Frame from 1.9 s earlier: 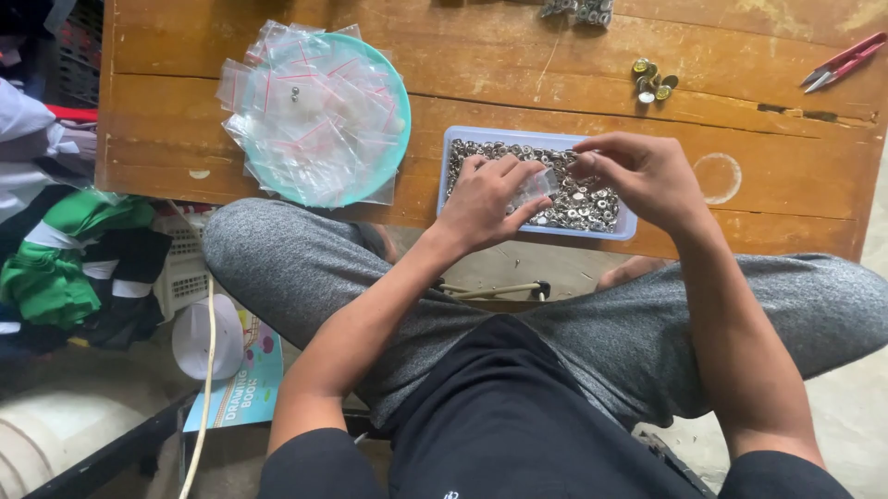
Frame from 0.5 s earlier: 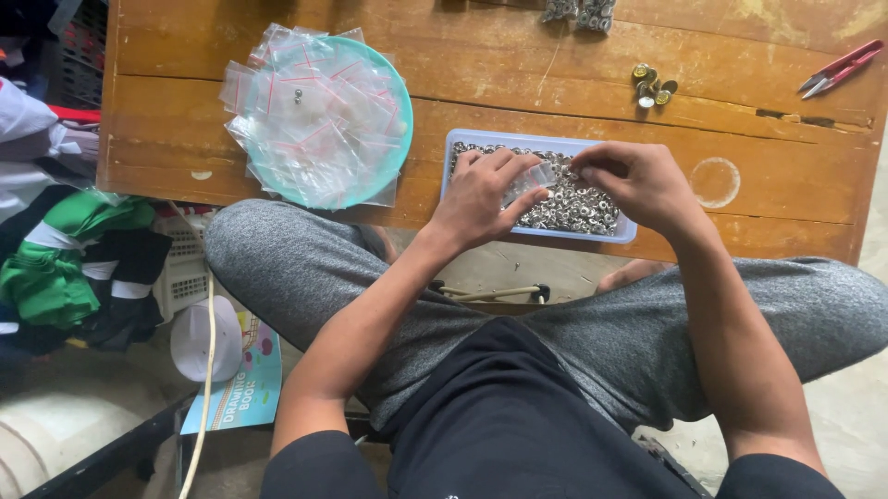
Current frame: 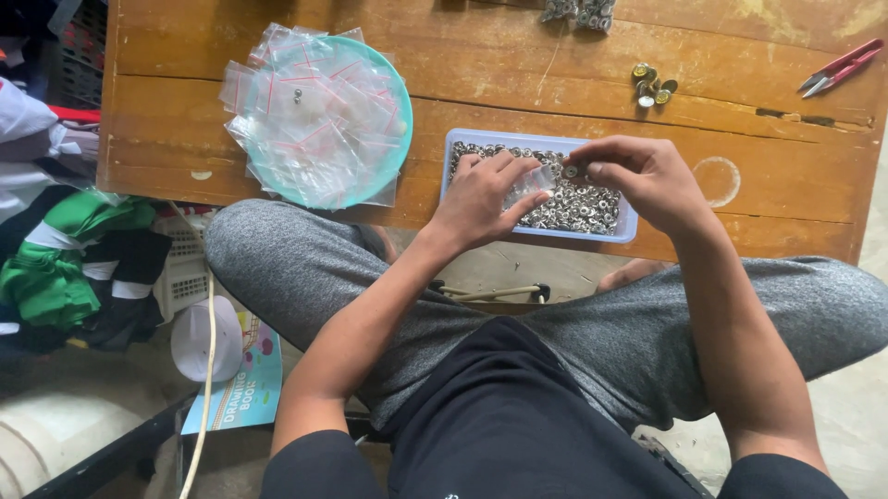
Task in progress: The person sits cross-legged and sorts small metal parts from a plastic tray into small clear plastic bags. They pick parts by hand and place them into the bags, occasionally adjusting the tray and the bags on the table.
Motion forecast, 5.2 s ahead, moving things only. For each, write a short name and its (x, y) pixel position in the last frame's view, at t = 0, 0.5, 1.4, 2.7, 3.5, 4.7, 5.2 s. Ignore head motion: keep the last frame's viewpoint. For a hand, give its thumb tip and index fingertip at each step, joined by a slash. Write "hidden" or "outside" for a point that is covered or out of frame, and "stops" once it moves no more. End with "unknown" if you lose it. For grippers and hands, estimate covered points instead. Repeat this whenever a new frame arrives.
right hand: (585, 169)/(570, 153) (573, 194)/(553, 171) (553, 220)/(556, 186) (579, 186)/(561, 166) (577, 189)/(557, 167) (563, 197)/(562, 190) (572, 185)/(567, 177)

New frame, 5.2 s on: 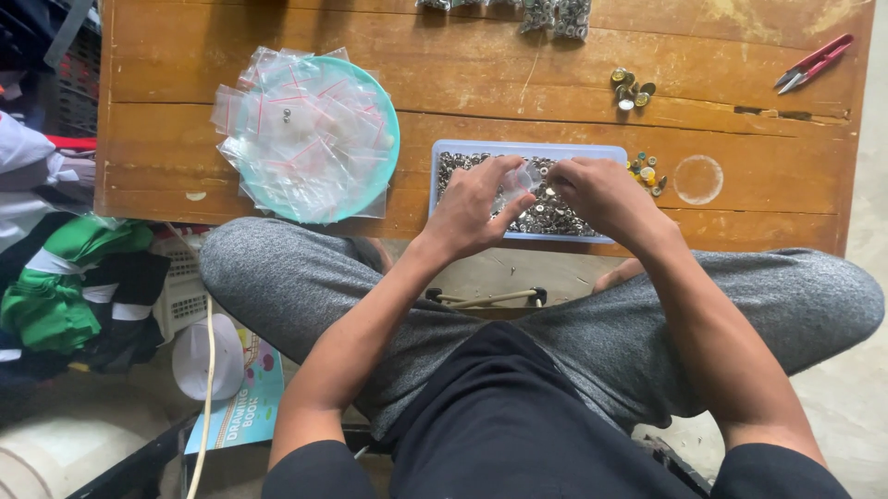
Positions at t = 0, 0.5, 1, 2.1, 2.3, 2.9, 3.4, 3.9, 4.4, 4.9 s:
small clear plastic zip bag: (516, 184) (515, 186) (521, 195) (523, 201) (523, 200) (520, 199) stops
left hand: (535, 199)/(526, 161) (534, 200)/(525, 163) (534, 212)/(531, 173) (540, 213)/(536, 177) (540, 213)/(534, 177) (539, 207)/(538, 178) (539, 210)/(540, 169) (538, 207)/(540, 169) (541, 214)/(533, 175) (539, 212)/(529, 177)
right hand: (559, 189)/(554, 181) (559, 184)/(550, 179) (558, 193)/(540, 175) (557, 192)/(543, 174) (557, 193)/(545, 177) (578, 165)/(561, 161) (540, 212)/(536, 203) (553, 188)/(547, 184) (549, 190)/(546, 187) (550, 181)/(542, 174)

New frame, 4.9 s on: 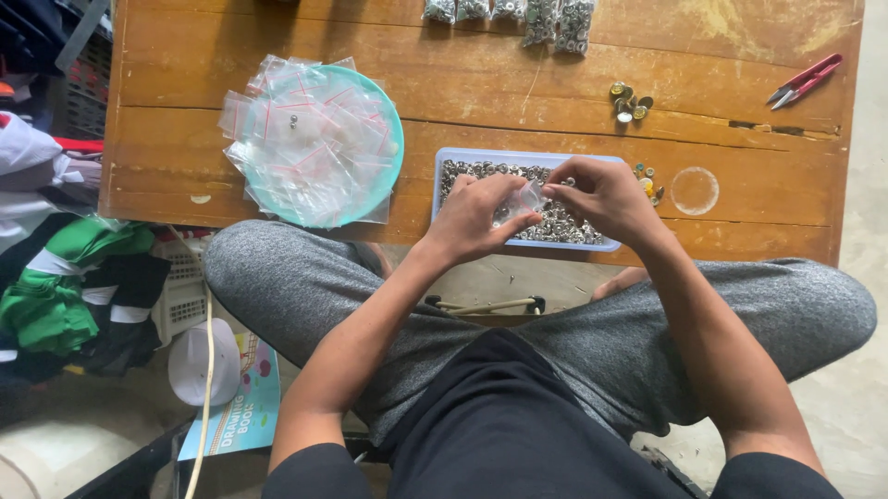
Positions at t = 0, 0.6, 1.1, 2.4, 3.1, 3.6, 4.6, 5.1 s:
right hand: (550, 191)/(543, 184) (545, 201)/(535, 187) (550, 198)/(533, 183) (564, 182)/(551, 166) (546, 216)/(546, 208) (555, 200)/(546, 191) (551, 194)/(541, 176) (567, 179)/(554, 164)

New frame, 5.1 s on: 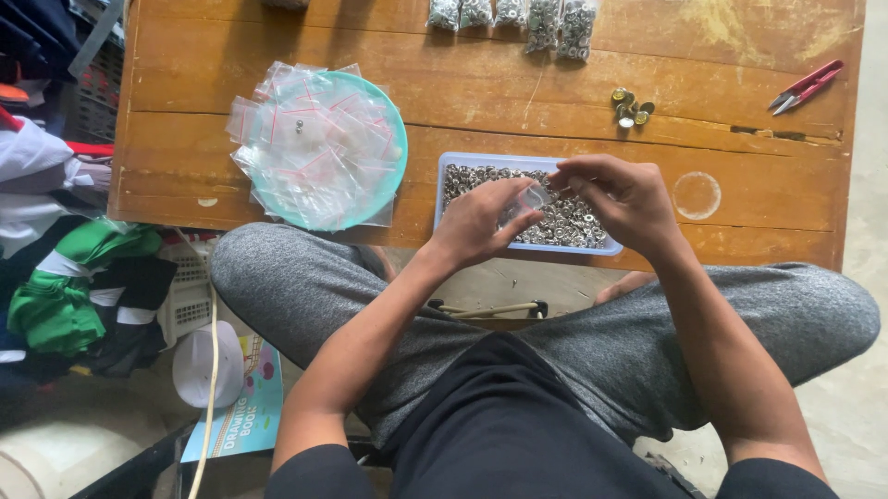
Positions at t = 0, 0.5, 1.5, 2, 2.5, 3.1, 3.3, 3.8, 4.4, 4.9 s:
right hand: (570, 182)/(557, 168) (530, 210)/(524, 193) (563, 190)/(552, 173) (560, 195)/(552, 175) (567, 189)/(557, 176) (543, 213)/(528, 179) (541, 219)/(537, 208) (553, 203)/(552, 200) (559, 201)/(550, 196) (569, 187)/(556, 178)

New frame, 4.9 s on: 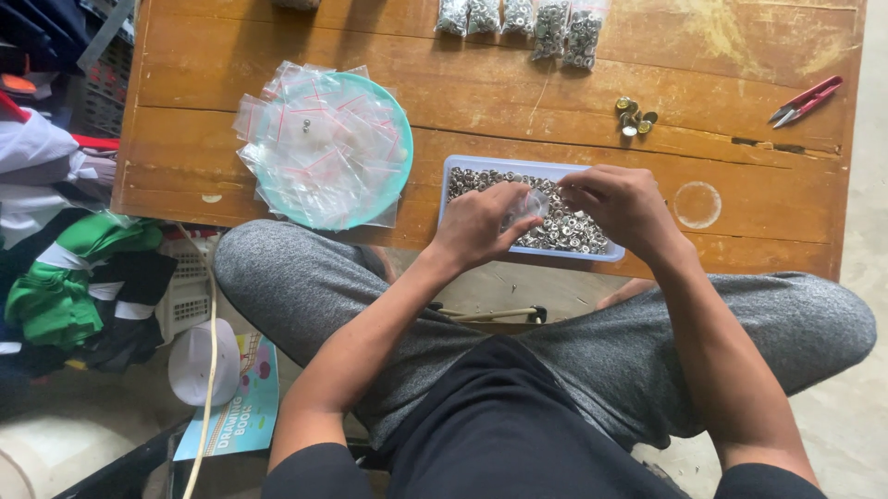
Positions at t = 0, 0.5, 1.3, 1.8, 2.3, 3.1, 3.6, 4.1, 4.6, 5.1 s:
small clear plastic zip bag: (524, 209) (531, 213) (530, 212) (530, 213) (493, 179) (496, 185) (502, 189) (511, 199) (509, 210) (512, 198)
left hand: (538, 221)/(532, 194) (537, 225)/(534, 197) (538, 225)/(531, 199) (541, 226)/(534, 201) (513, 181)/(511, 162) (517, 188)/(511, 177) (520, 192)/(512, 180) (523, 210)/(516, 189) (530, 218)/(526, 194) (531, 206)/(528, 188)
right hand: (572, 194)/(560, 185) (565, 205)/(553, 186) (567, 203)/(552, 193) (561, 201)/(549, 192) (510, 230)/(489, 207) (546, 203)/(536, 202) (541, 203)/(531, 188) (542, 186)/(538, 181) (532, 203)/(518, 191) (549, 169)/(537, 165)

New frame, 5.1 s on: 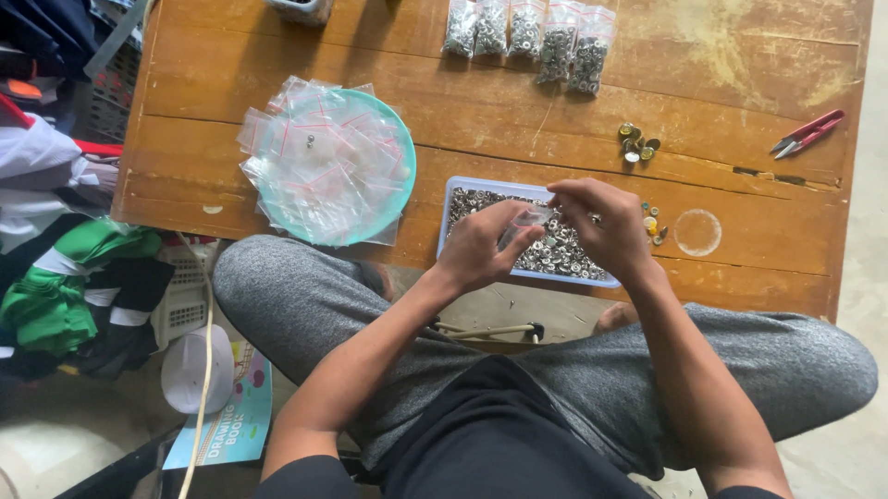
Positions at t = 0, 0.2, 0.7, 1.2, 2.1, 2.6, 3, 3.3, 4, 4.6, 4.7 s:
small clear plastic zip bag: (523, 225) (522, 227) (524, 227) (525, 228) (527, 231) (514, 221) (513, 219) (518, 221) (518, 225) (476, 196) (468, 195)
left hand: (542, 234)/(539, 215) (545, 231)/(543, 209) (541, 236)/(539, 213) (540, 235)/(537, 215) (544, 243)/(534, 223) (536, 231)/(525, 210) (536, 231)/(526, 212) (538, 236)/(525, 219) (537, 239)/(523, 220) (501, 199)/(491, 184) (492, 197)/(480, 183)
right hand: (561, 197)/(549, 193) (521, 222)/(509, 212) (552, 237)/(543, 234) (579, 240)/(558, 228) (554, 216)/(541, 170) (548, 235)/(551, 229) (581, 230)/(575, 221) (671, 221)/(671, 220) (645, 186)/(641, 183) (470, 255)/(465, 239) (478, 255)/(478, 248)

